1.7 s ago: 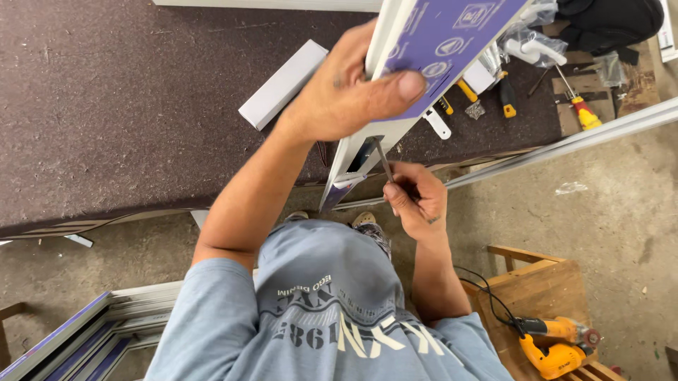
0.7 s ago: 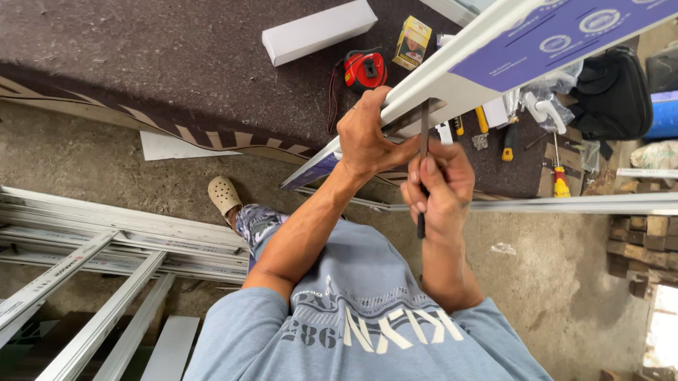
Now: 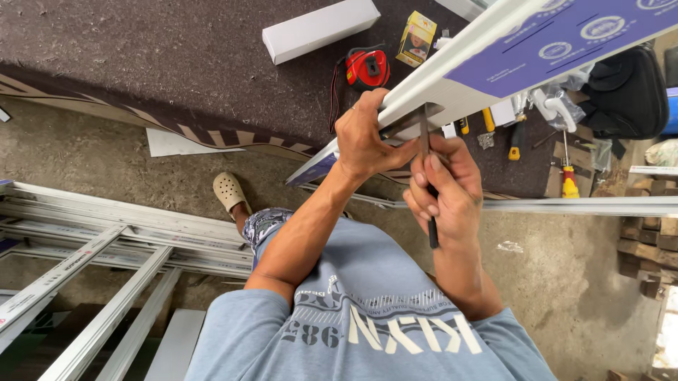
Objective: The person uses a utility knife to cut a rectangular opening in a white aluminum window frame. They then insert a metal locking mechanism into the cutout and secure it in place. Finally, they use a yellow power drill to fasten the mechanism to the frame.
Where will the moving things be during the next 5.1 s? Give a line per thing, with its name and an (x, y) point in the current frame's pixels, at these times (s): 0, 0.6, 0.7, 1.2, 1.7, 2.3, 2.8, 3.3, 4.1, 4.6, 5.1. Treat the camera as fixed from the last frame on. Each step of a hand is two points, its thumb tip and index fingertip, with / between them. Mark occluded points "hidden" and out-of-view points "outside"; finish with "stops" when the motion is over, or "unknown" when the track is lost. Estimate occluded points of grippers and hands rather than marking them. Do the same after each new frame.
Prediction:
white aluminum window frame with purple film: (466, 87) (469, 83) (470, 82) (479, 71) (481, 74) (487, 67) (495, 72) (557, 112) (622, 101) (624, 108) (642, 111)
flat metal file with dark handle: (428, 178) (438, 183) (434, 176) (439, 172) (442, 173) (444, 166) (457, 206) (468, 209) (466, 210) (458, 211) (463, 221)
left hand: (419, 131)/(392, 94) (426, 127)/(393, 90) (427, 132)/(394, 93) (428, 126)/(395, 84) (428, 124)/(396, 82) (431, 125)/(400, 81) (437, 141)/(435, 75) (583, 112)/(615, 89) (627, 97)/(648, 84) (629, 108)/(649, 87) (639, 122)/(661, 94)
right hand: (438, 159)/(430, 143) (447, 162)/(440, 145) (445, 158)/(438, 141) (447, 150)/(440, 136) (447, 152)/(445, 135) (447, 150)/(444, 137) (467, 199)/(463, 170) (478, 189)/(471, 164) (477, 191)/(476, 190) (472, 186)/(472, 184) (476, 186)/(475, 183)

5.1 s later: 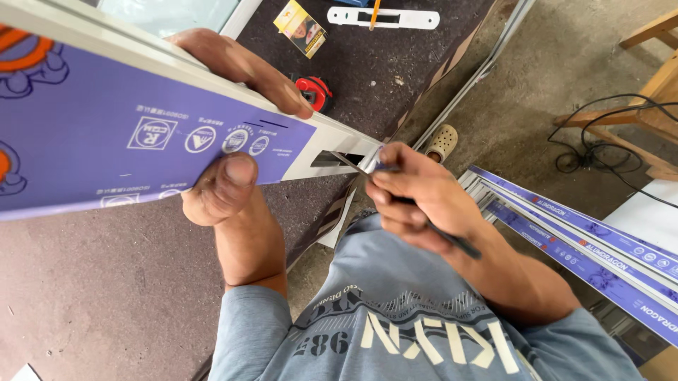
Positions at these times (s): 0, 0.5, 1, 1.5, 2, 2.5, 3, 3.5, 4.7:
white aluminum window frame with purple film: (238, 135) (235, 125) (240, 132) (243, 131) (243, 125) (252, 129) (254, 122) (259, 130) (240, 131)
flat metal file with dark handle: (405, 203) (394, 200) (381, 196) (406, 203) (395, 199) (397, 202) (396, 197) stops
left hand: (247, 156)/(230, 67) (244, 152)/(229, 57) (257, 159)/(242, 69) (264, 159)/(252, 72) (263, 149)/(247, 59) (257, 150)/(240, 63) (255, 146)/(228, 55) (239, 146)/(204, 50) (239, 153)/(209, 62)
right hand: (373, 169)/(375, 158) (369, 168)/(373, 160) (361, 161)/(370, 150) (373, 166)/(383, 155) (378, 168)/(388, 159) (377, 174)/(391, 166) (368, 163)/(383, 157) (371, 171)/(381, 158) (372, 176)/(386, 165)

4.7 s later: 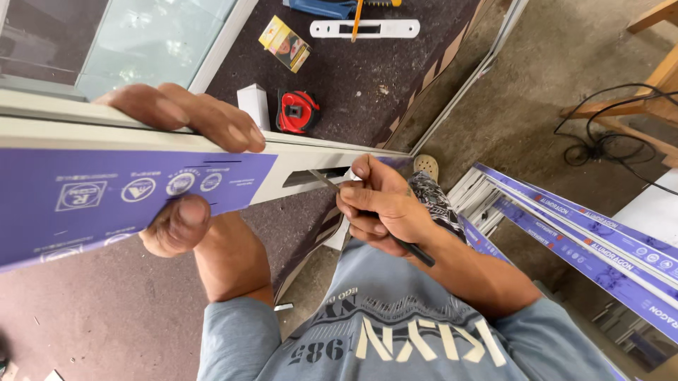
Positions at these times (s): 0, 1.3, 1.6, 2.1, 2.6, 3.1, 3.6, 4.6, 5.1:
white aluminum window frame with purple film: (201, 175) (184, 196) (184, 198) (180, 210) (193, 191) (186, 206) (177, 214) (167, 208) (166, 204)
flat metal file with dark handle: (372, 217) (384, 227) (385, 222) (374, 219) (364, 216) (355, 217) (357, 227) (356, 228) (345, 219)
left hand: (201, 195)/(169, 114) (235, 233)/(226, 176) (229, 220)/(196, 146) (202, 217)/(179, 167) (217, 191)/(201, 159) (212, 206)/(181, 164) (203, 222)/(168, 162) (197, 220)/(180, 165) (192, 218)/(172, 147)
right hand: (351, 195)/(365, 183) (350, 195)/(353, 184) (346, 189)/(346, 182) (349, 189)/(348, 181) (348, 191)/(348, 185) (334, 186)/(338, 181) (336, 195)/(339, 189) (335, 197)/(336, 198) (322, 187)/(327, 186)

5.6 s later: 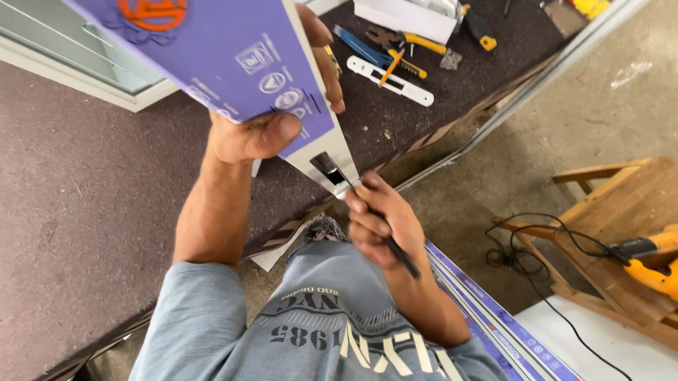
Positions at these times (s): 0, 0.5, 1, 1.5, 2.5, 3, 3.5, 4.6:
white aluminum window frame with purple film: (281, 95) (279, 100) (284, 97) (299, 100) (273, 106) (279, 102) (276, 104) (285, 98)
flat metal file with dark handle: (375, 217) (380, 226) (358, 236) (359, 223) (373, 227) (379, 230) (375, 222) (372, 217)
left hand: (299, 119)/(311, 42) (299, 125)/(312, 45) (292, 121)/(312, 59) (303, 130)/(328, 87) (290, 131)/(305, 48) (297, 124)/(310, 37) (298, 122)/(310, 43) (302, 123)/(316, 45)
right hand: (357, 183)/(363, 181) (362, 184)/(367, 180) (351, 228)/(353, 209) (360, 204)/(351, 185) (363, 195)/(358, 191) (367, 193)/(365, 185) (363, 188)/(361, 182) (361, 177)/(358, 174)

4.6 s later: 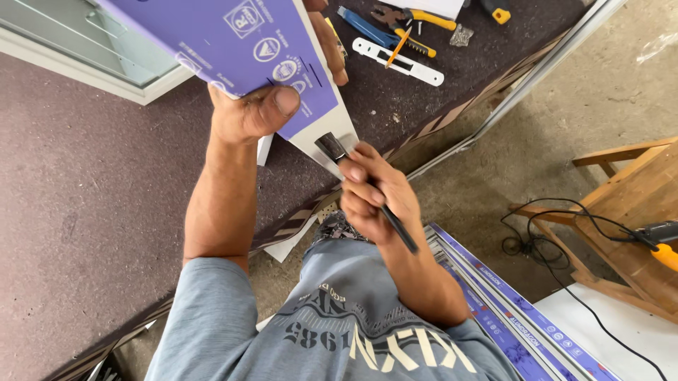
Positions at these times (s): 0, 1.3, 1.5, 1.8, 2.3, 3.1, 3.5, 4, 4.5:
white aluminum window frame with purple film: (281, 74) (258, 78) (259, 77) (263, 78) (280, 94) (313, 90) (318, 87) (323, 87) (342, 89)
flat metal file with dark handle: (377, 197) (366, 203) (371, 204) (416, 217) (342, 100) stops
white metal window lock mechanism: (398, 61) (398, 61) (398, 61) (398, 61) (398, 61) (394, 120) (375, 158) (363, 167) (347, 170)
left hand: (295, 97)/(307, 10) (272, 98)/(295, 12) (272, 97)/(293, 9) (275, 97)/(296, 11) (291, 132)/(285, 75) (317, 190)/(309, 176) (367, 191)/(352, 159) (364, 189)/(347, 157) (345, 178)/(339, 150)
right hand: (365, 157)/(362, 153) (359, 168)/(357, 167) (359, 163)/(356, 163) (417, 190)/(413, 187) (368, 95)/(373, 79) (410, 154)/(393, 143) (406, 192)/(375, 186) (381, 211)/(375, 183) (355, 204)/(366, 163)

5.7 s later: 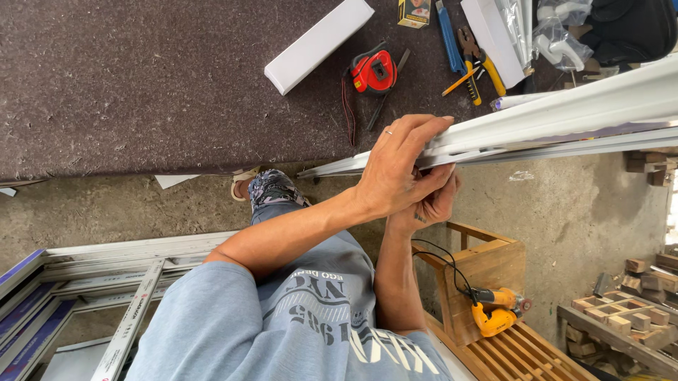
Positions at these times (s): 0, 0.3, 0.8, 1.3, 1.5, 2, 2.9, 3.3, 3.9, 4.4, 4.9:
white aluminum window frame with purple film: (487, 132) (493, 124) (380, 57) (357, 77) (392, 88) (428, 98) (468, 162) (466, 192) (487, 210) (529, 196) (607, 264)
white metal window lock mechanism: (440, 161) (441, 161) (438, 148) (435, 153) (459, 158) (443, 168) (434, 238) (329, 171) (228, 100) (263, 114) (263, 114)
left hand: (446, 168)/(445, 119) (444, 165)/(440, 119) (421, 150)/(410, 119) (421, 153)/(411, 125) (425, 157)/(417, 127) (429, 165)/(426, 133) (393, 201)/(418, 159) (322, 172)/(331, 154) (219, 107)/(216, 84) (362, 202)/(378, 163) (447, 248)/(466, 220)
right hand: (416, 171)/(444, 157) (407, 167)/(428, 158) (387, 157)/(411, 150) (393, 165)/(413, 142) (389, 166)/(418, 160) (392, 170)/(416, 169) (390, 221)/(411, 222) (323, 215)/(339, 203) (510, 224)/(615, 235) (541, 197)/(677, 214) outside

